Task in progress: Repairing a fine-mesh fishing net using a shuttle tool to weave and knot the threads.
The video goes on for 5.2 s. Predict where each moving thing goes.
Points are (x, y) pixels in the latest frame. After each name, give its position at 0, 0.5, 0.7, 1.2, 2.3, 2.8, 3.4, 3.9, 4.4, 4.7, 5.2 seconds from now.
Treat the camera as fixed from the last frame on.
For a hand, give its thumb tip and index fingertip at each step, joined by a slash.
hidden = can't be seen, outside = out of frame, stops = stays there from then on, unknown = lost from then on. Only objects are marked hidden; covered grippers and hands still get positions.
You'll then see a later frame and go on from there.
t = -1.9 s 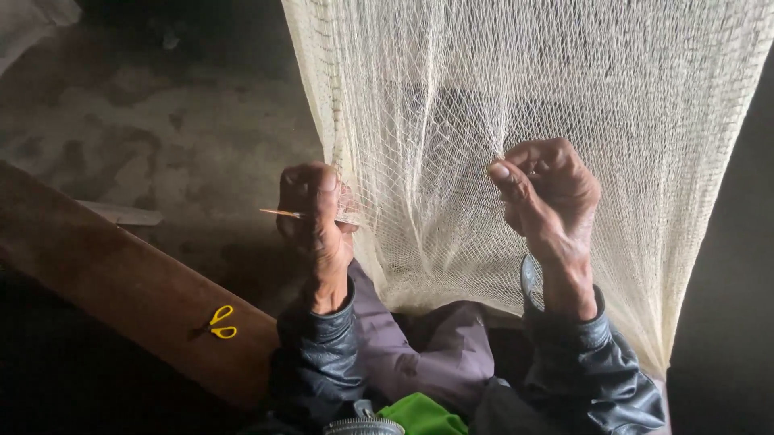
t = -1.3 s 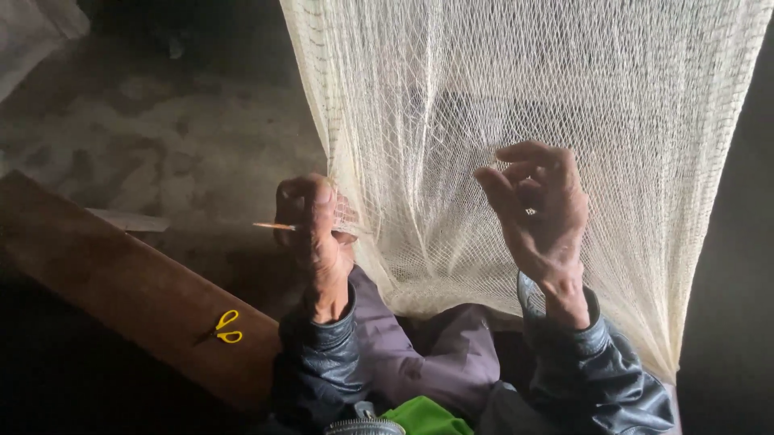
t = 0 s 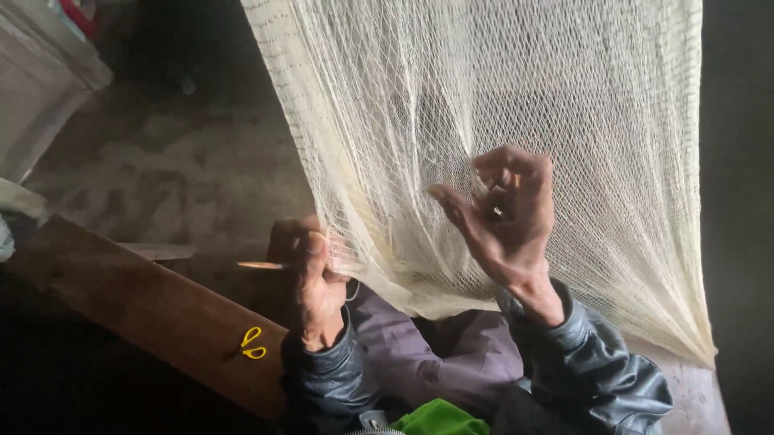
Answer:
netting shuttle with pointed tip: (290, 267) (309, 263) (315, 260) (305, 255) (319, 268) (370, 212) (406, 201) (426, 182) (428, 183) (430, 178) (437, 174)
cream fine-mesh fishing net: (496, 151) (500, 153) (500, 155) (504, 151) (510, 158) (512, 152) (516, 146) stops
left hand: (315, 238)/(315, 234) (347, 237)/(347, 239) (356, 238)/(352, 238) (343, 231)/(341, 227) (304, 236)/(338, 225) (376, 232)/(410, 167) (434, 207)/(429, 191) (456, 185)/(452, 169) (454, 184)/(449, 166) (454, 184)/(450, 165) (458, 187)/(455, 168)
right hand: (441, 191)/(489, 163) (419, 208)/(468, 167) (422, 195)/(444, 181) (434, 206)/(447, 183) (465, 184)/(459, 167) (452, 182)/(465, 175) (486, 187)/(485, 182) (493, 182)/(487, 179) (497, 177)/(487, 173) (500, 174)/(491, 169) (500, 173)/(492, 170)

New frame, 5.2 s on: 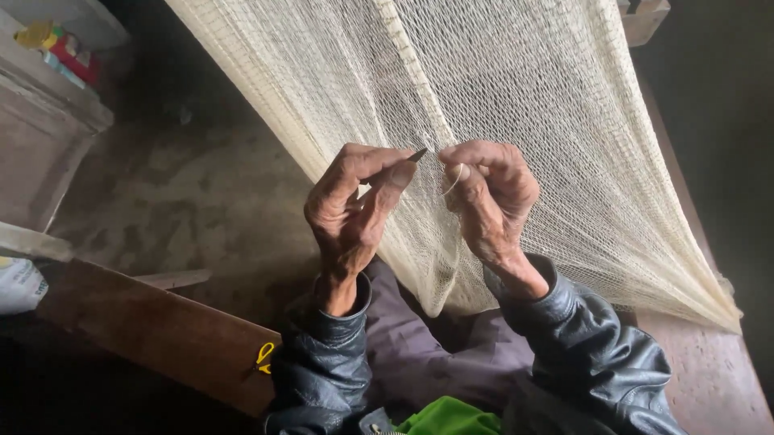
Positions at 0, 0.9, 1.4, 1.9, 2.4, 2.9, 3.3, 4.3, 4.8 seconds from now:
netting shuttle with pointed tip: (382, 178) (388, 171) (391, 165) (391, 167) (395, 158) (404, 162) (380, 195) (421, 147) (372, 177)
cream fine-mesh fishing net: (474, 130) (477, 131) (477, 130) (479, 129) (478, 130) (480, 133) (485, 138) (489, 137) (502, 127)
left hand: (403, 188)/(402, 169) (411, 184)/(408, 159) (412, 179)/(410, 156) (409, 180)/(411, 162) (411, 191)/(408, 149) (424, 148)/(419, 127) (422, 168)/(408, 153) (440, 135)/(439, 131) (446, 160)/(449, 144)
right hand: (460, 165)/(452, 162) (460, 164)/(452, 164) (459, 163)/(452, 160) (463, 158)/(457, 154) (455, 166)/(448, 158) (458, 197)/(447, 178) (435, 181)/(472, 176) (442, 171)/(442, 164) (470, 158)/(486, 145)

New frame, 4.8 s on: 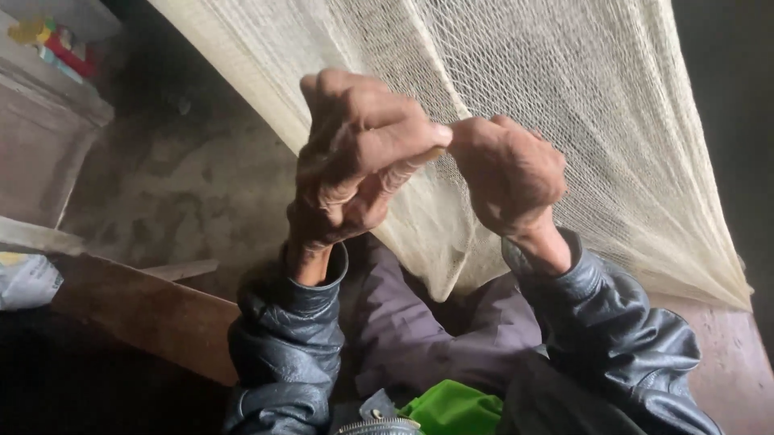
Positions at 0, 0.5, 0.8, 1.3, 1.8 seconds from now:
netting shuttle with pointed tip: (348, 172) (300, 206) (272, 225) (364, 231) (337, 226)
cream fine-mesh fishing net: (496, 109) (492, 114) (491, 118) stops
right hand: (464, 143)/(479, 130) (423, 152)/(435, 145) (431, 162)/(438, 145) (434, 186)/(449, 160) (438, 175)/(447, 157)

